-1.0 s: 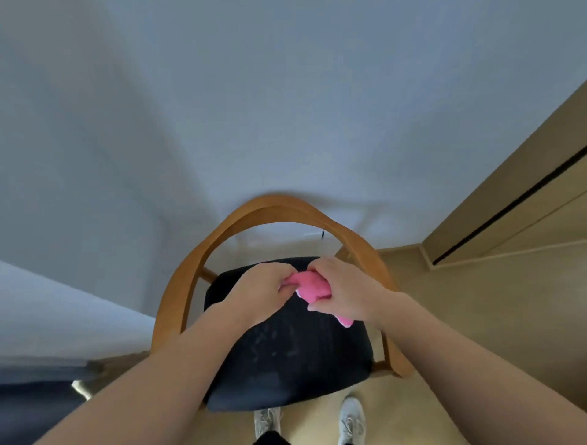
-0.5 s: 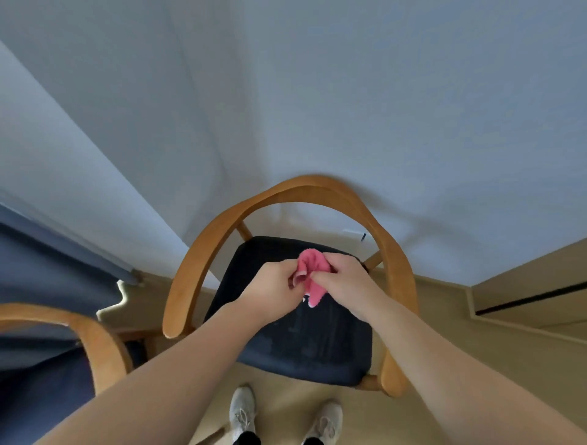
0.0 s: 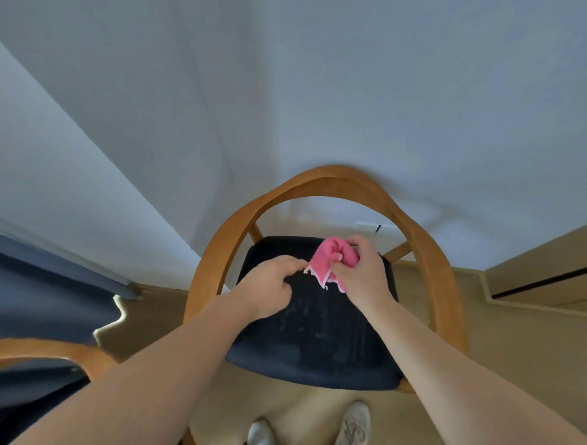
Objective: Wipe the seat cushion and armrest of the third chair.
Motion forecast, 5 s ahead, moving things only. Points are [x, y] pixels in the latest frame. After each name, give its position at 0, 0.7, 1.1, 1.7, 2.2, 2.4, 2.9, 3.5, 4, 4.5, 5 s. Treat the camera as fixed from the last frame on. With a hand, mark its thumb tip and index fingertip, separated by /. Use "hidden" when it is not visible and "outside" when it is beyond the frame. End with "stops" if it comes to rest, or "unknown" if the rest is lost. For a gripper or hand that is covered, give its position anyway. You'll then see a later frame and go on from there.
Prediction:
pink cloth: [330, 259] [299, 189] [289, 188] [286, 194] [294, 191] [336, 188] [331, 192] [350, 186] [291, 198] [272, 203] [160, 242]
left hand: [283, 283]/[311, 259] [243, 231]/[241, 209] [240, 233]/[243, 212] [240, 233]/[242, 213] [242, 234]/[243, 211] [243, 233]/[243, 210] [243, 233]/[241, 209] [244, 233]/[243, 210] [241, 233]/[242, 209] [244, 225]/[244, 203] [204, 295]/[172, 232]
right hand: [328, 255]/[339, 240] [298, 186]/[298, 182] [274, 193]/[292, 186] [268, 193]/[291, 194] [286, 197]/[299, 190] [331, 193]/[345, 193] [326, 193]/[332, 190] [345, 190]/[360, 193] [285, 207]/[282, 204] [276, 208]/[272, 203] [167, 246]/[143, 244]

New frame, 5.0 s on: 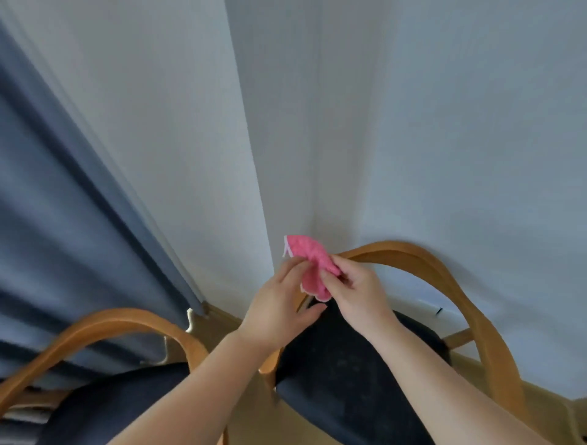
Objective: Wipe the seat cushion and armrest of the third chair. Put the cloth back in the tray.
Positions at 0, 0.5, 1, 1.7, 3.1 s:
pink cloth: [312, 264] [177, 413] hidden hidden hidden
left hand: [326, 302]/[315, 261] [228, 433]/[182, 388] unknown
right hand: [318, 267]/[308, 263] [172, 424]/[164, 425] unknown

